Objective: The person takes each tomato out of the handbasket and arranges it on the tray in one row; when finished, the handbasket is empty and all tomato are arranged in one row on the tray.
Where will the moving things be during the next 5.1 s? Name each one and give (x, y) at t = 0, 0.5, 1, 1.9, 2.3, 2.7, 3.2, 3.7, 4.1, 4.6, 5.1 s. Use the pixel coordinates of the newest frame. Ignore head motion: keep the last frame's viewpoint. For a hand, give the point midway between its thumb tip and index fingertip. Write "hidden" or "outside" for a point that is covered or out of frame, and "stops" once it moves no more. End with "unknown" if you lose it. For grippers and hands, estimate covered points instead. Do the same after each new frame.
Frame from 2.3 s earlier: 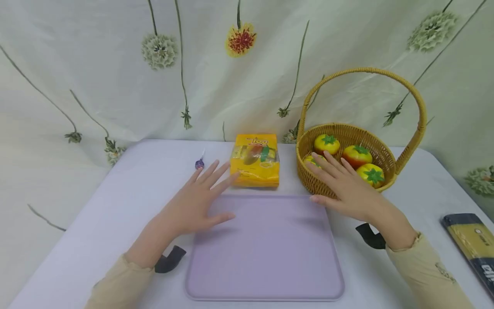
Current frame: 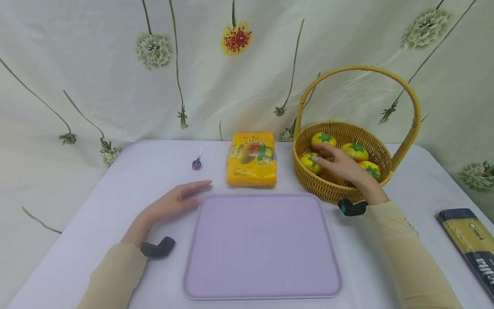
yellow-red tomato: (311, 163) (311, 163) (312, 162) (299, 142) (227, 188) (215, 205) stops
right hand: (303, 151) (301, 157) (301, 162) (286, 141) (216, 186) (199, 204) (201, 200) (263, 153) (340, 134) (359, 142) (353, 149)

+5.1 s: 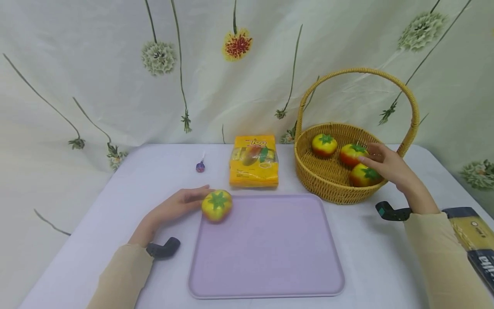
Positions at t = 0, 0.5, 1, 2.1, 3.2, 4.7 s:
yellow-red tomato: (366, 175) (363, 176) (357, 176) (354, 179) (352, 170) (251, 199)
right hand: (353, 149) (350, 164) (347, 168) (335, 177) (336, 164) (234, 193)

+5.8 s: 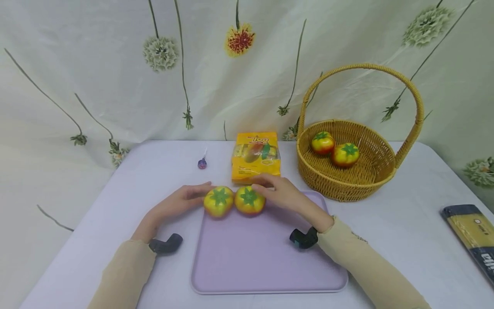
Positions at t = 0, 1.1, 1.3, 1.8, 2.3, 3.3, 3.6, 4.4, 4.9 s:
right hand: (242, 183) (319, 115) (341, 106) (353, 120) (353, 131) (340, 144) (338, 145) (332, 151) (331, 152)

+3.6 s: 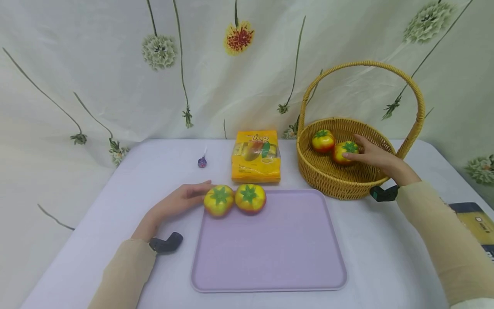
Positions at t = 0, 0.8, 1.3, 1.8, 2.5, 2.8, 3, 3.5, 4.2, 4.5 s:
yellow-red tomato: (346, 153) (344, 154) (344, 155) (346, 149) (340, 150) (319, 167) (303, 185) (285, 201) stops
right hand: (339, 144) (333, 149) (331, 150) (333, 145) (329, 146) (307, 163) (291, 181) (272, 196) stops

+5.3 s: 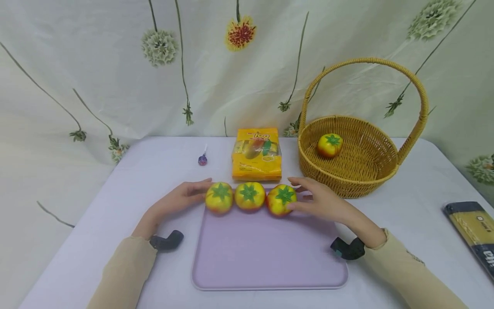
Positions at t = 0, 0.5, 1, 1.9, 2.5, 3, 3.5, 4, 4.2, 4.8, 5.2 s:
yellow-red tomato: (330, 145) (330, 145) (330, 145) (330, 145) (329, 145) (329, 145) (329, 145) (330, 144) (329, 142) (332, 129) (332, 142)
right hand: (279, 192) (312, 140) (332, 110) (330, 127) (322, 136) (321, 139) (320, 141) (320, 139) (319, 138) (321, 125) (321, 139)

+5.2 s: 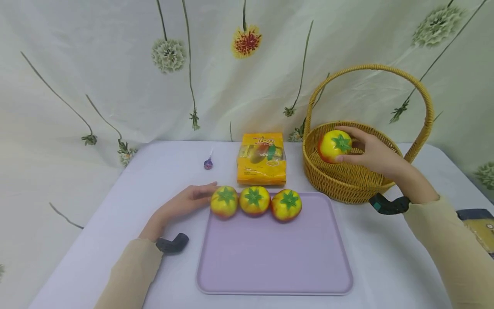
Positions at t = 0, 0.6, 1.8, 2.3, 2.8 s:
yellow-red tomato: (335, 146) (322, 184) (318, 205) stops
right hand: (325, 143) (312, 181) (309, 202) stops

